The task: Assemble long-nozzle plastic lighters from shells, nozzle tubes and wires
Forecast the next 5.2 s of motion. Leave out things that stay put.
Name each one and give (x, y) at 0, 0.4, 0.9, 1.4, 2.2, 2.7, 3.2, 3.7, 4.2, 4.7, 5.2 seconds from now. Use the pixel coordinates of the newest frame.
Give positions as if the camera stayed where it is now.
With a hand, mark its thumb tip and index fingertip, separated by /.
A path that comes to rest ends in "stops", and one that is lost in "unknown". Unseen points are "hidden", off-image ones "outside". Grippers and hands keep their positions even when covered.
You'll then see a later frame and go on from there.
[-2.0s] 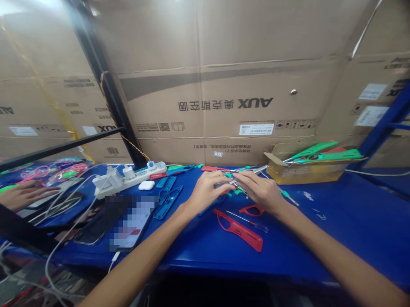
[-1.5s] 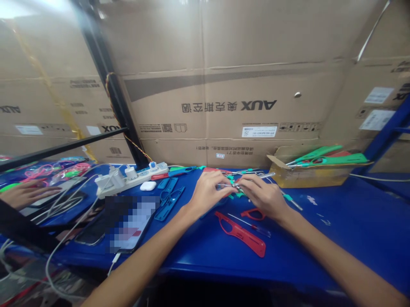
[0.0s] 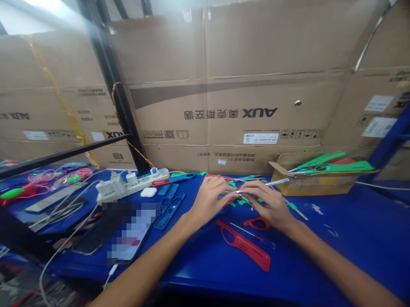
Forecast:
metal nozzle tube with green collar and wires: (259, 188) (257, 189) (255, 189) (255, 190) (248, 195) (239, 178) (238, 181) (225, 171) (220, 169) (197, 225) (196, 227)
left hand: (239, 195)/(235, 194) (240, 197)/(236, 195) (238, 195)/(237, 194) (237, 191)/(239, 196) (243, 204)/(245, 211) (241, 190)/(245, 194) (243, 193)/(241, 201) (231, 181)/(234, 183) (230, 179)/(230, 177) (214, 226)/(208, 225) (212, 230)/(208, 229)
right hand: (247, 195)/(239, 193) (245, 195)/(240, 192) (245, 196)/(237, 193) (245, 194)/(240, 192) (246, 201)/(243, 176) (245, 188)/(236, 191) (238, 201)/(234, 205) (234, 229)/(225, 209) (244, 209)/(248, 229) (248, 244)/(244, 251) (246, 246)/(240, 246)

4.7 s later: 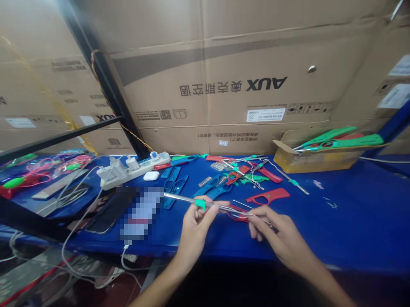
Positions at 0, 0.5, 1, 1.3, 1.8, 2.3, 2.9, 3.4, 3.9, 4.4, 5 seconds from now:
metal nozzle tube with green collar and wires: (201, 204) (201, 206) (201, 209) (203, 212) (203, 214) (205, 216) (218, 223) (226, 225) (230, 228) (226, 229) (225, 227)
left hand: (219, 205)/(212, 204) (217, 208)/(212, 207) (218, 212)/(215, 210) (220, 214)/(217, 211) (221, 217)/(217, 211) (224, 220)/(219, 218) (235, 228)/(232, 226) (247, 245)/(232, 251) (231, 229)/(239, 222) (232, 234)/(237, 228) (231, 231)/(236, 225)
right hand: (252, 219)/(247, 225) (250, 220)/(244, 220) (248, 221)/(245, 220) (249, 221)/(243, 213) (251, 224)/(240, 217) (249, 230)/(239, 223) (251, 232)/(239, 226) (252, 231)/(240, 222) (251, 231)/(241, 223) (250, 231)/(244, 227) (250, 232)/(243, 227)

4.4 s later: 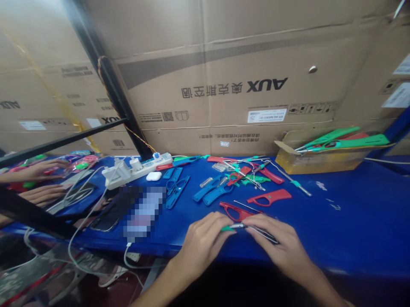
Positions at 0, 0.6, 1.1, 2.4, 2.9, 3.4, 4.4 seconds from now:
metal nozzle tube with green collar and wires: (226, 229) (225, 227) (226, 228) (224, 232) (225, 230) (223, 222) (216, 217)
left hand: (232, 234)/(237, 228) (231, 231)/(237, 225) (231, 235)/(237, 230) (234, 236)/(236, 231) (232, 234)/(237, 228) (223, 228)/(239, 214) (223, 220)/(229, 211)
right hand: (250, 232)/(244, 227) (250, 233)/(244, 227) (248, 234)/(244, 230) (249, 235)/(243, 232) (250, 235)/(240, 229) (255, 224)/(250, 211) (258, 221)/(259, 215)

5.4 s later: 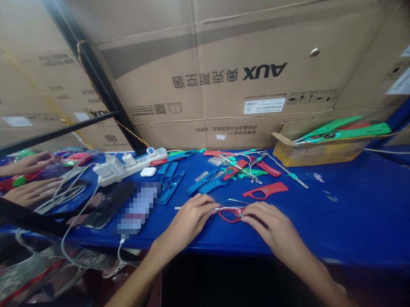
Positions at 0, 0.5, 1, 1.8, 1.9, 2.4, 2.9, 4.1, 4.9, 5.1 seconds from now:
left hand: (217, 211)/(224, 208) (216, 215)/(218, 212) (215, 212)/(220, 210) (215, 214)/(221, 213) (215, 215)/(221, 213) (215, 214)/(220, 214) (215, 214)/(220, 213) (220, 209)/(220, 213) (228, 211)/(227, 214) (223, 207)/(224, 211)
right hand: (244, 217)/(242, 219) (246, 216)/(241, 220) (246, 215)/(241, 219) (249, 224)/(238, 220) (252, 228)/(236, 218) (249, 230)/(237, 216) (246, 232)/(233, 222) stops

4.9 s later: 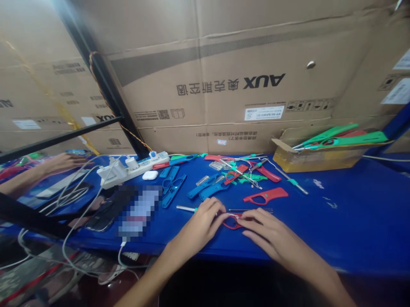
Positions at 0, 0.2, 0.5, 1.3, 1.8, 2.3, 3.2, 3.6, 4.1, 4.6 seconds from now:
left hand: (228, 215)/(228, 218) (224, 211)/(225, 215) (221, 208)/(223, 212) (230, 218)/(229, 219) (226, 217)/(228, 219) (223, 218)/(228, 218) (233, 215)/(228, 219) (231, 217)/(228, 219) (234, 214)/(229, 216) (227, 216)/(229, 217)

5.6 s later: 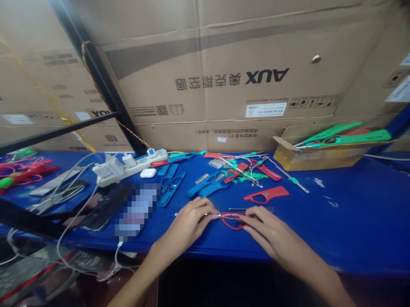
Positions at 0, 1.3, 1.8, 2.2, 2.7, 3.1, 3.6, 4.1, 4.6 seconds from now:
red plastic lighter shell half: (243, 221) (245, 224) (233, 224) (242, 224) (246, 222) stops
left hand: (218, 215)/(221, 217) (220, 220)/(226, 219) (219, 221)/(225, 221) (218, 221)/(230, 217) (218, 221)/(227, 214) (222, 226)/(227, 214) (218, 220)/(226, 213) stops
right hand: (248, 227)/(236, 219) (244, 223)/(241, 225) (237, 218)/(235, 221) (241, 212)/(233, 213) (258, 217)/(248, 211) (265, 211)/(257, 206) (252, 228)/(243, 222) (248, 235)/(240, 229) (249, 233)/(244, 231)

